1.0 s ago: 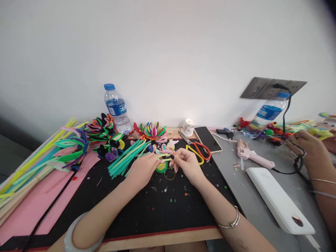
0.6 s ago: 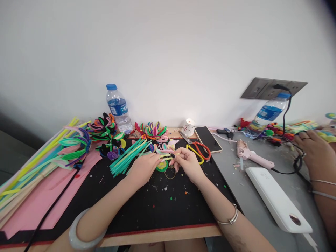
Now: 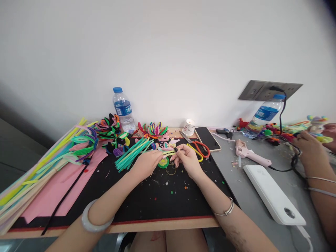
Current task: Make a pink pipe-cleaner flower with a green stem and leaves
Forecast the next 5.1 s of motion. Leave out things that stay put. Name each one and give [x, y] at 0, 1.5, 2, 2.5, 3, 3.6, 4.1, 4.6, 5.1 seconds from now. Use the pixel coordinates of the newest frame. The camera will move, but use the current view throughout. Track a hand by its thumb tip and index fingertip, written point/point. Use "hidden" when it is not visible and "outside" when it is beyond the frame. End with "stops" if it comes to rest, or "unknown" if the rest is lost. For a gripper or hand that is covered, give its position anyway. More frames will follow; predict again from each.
pale green and yellow pipe-cleaner leaf: [169, 153] [165, 148] [166, 148] [170, 155] [170, 157] [166, 164] [166, 161] [167, 160] [171, 158]
left hand: [163, 156]/[164, 158] [158, 147]/[159, 155] [160, 148]/[158, 157] [167, 152]/[164, 161] [168, 150]/[166, 156] [165, 157]/[161, 163] [165, 157]/[161, 163] [166, 157]/[161, 163] [167, 154]/[160, 164]
right hand: [175, 149]/[178, 151] [175, 151]/[176, 157] [179, 148]/[174, 144] [166, 154]/[166, 155] [169, 154]/[169, 157] [164, 162]/[166, 164] [163, 160]/[166, 163] [164, 156]/[168, 162] [167, 152]/[171, 159]

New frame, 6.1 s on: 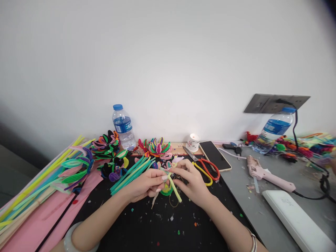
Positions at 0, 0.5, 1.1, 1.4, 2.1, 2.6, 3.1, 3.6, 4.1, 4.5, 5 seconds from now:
pale green and yellow pipe-cleaner leaf: [172, 183] [172, 190] [176, 183] [172, 172] [166, 168] [168, 172] [168, 184] [165, 177] [161, 168] stops
left hand: [168, 176]/[163, 185] [171, 182]/[165, 190] [170, 181]/[165, 194] [169, 174]/[174, 178] [169, 172]/[172, 166] [163, 173]/[170, 167] [170, 177]/[171, 175] [168, 170]/[165, 179] [160, 163]/[160, 167] [161, 165]/[161, 168] [161, 166]/[162, 167]
right hand: [175, 179]/[169, 171] [172, 184]/[170, 186] [170, 177]/[177, 186] [178, 167]/[177, 178] [172, 173]/[177, 180] [175, 170]/[178, 178] [175, 171]/[179, 179] [175, 168]/[177, 180] [179, 171]/[181, 181] [164, 197]/[162, 195] [170, 191]/[167, 192]

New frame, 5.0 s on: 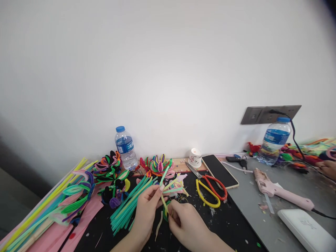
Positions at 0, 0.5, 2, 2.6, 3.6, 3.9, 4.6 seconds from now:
pale green and yellow pipe-cleaner leaf: [166, 191] [171, 191] [171, 196] [172, 197] [174, 196] stops
left hand: [163, 187]/[165, 188] [167, 189]/[168, 191] [169, 195]/[168, 202] [169, 195]/[167, 202] [170, 201]/[169, 217] [169, 202]/[170, 219] [169, 202]/[174, 195]
right hand: [174, 217]/[172, 218] [184, 190]/[188, 200] [180, 191]/[182, 197] [182, 187]/[187, 199] [178, 190]/[179, 196] [179, 188]/[178, 194] [180, 187]/[182, 191]

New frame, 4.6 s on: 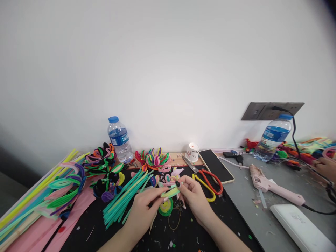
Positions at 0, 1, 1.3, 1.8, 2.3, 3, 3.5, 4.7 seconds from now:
pale green and yellow pipe-cleaner leaf: [171, 193] [171, 193] [173, 192] [173, 190] [171, 192] [171, 190] [173, 191] [168, 201]
left hand: [164, 197]/[169, 190] [164, 198]/[168, 193] [165, 199]/[168, 199] [166, 197]/[169, 188] [164, 194]/[169, 191] [164, 193]/[169, 189] [165, 195]/[169, 196] [169, 200]/[168, 220]
right hand: [177, 182]/[178, 186] [178, 181]/[179, 190] [178, 180]/[181, 189] [179, 179]/[182, 188] [178, 182]/[181, 191] [179, 180]/[182, 189] [179, 180]/[182, 189] [178, 185]/[176, 196]

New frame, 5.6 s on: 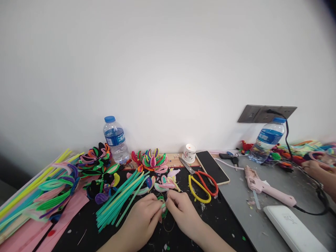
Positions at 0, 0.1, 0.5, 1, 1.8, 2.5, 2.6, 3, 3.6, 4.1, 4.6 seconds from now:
pale green and yellow pipe-cleaner leaf: [163, 206] [163, 206] [163, 206] [165, 202] [156, 187] [151, 180] [151, 180] [153, 179] [153, 179] [152, 182] [147, 196]
scissors with red and yellow handles: [200, 180] [200, 180] [200, 180] [200, 180] [197, 179] [177, 198] [177, 198] [176, 201] stops
left hand: [161, 207]/[160, 221] [161, 206]/[161, 219] [161, 204]/[162, 212] [160, 203]/[165, 207] [150, 190]/[155, 187] [148, 183]/[152, 180] [149, 182]/[151, 180] [151, 185]/[153, 183] [151, 183]/[152, 183] [151, 185]/[153, 187] [152, 185]/[153, 198]
right hand: [166, 198]/[175, 209] [166, 198]/[174, 209] [166, 199]/[174, 209] [171, 191]/[175, 203] [202, 185]/[203, 182] [172, 204]/[182, 205] [171, 207]/[180, 206] [170, 205]/[177, 209] [169, 208]/[181, 213] [170, 206]/[183, 212] [172, 208]/[184, 209]

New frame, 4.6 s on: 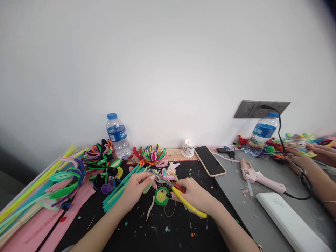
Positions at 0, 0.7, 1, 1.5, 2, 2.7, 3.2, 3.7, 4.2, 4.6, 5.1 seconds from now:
pale green and yellow pipe-cleaner leaf: [149, 185] [143, 196] [145, 193] [149, 180] [146, 180] [149, 177] [145, 192] [147, 185] [151, 175] [153, 171] [151, 176]
scissors with red and yellow handles: [177, 188] [175, 195] [174, 197] [176, 189] [173, 189] [173, 188] [174, 192] [173, 189] stops
left hand: [154, 175]/[154, 187] [147, 181]/[140, 197] [151, 185]/[135, 202] [152, 175]/[152, 180] [152, 178]/[149, 173] [150, 177]/[153, 182] [153, 181]/[151, 187] [154, 178]/[152, 184] [149, 176]/[152, 174] [151, 174]/[153, 176] [152, 174]/[153, 180]
right hand: [172, 195]/[183, 197] [169, 206]/[180, 200] [170, 209]/[182, 202] [172, 196]/[181, 194] [170, 195]/[181, 195] [170, 196]/[181, 195] [172, 202]/[183, 196] [170, 198]/[180, 197] [168, 194]/[178, 198] [168, 192]/[176, 197] [170, 193]/[179, 196]

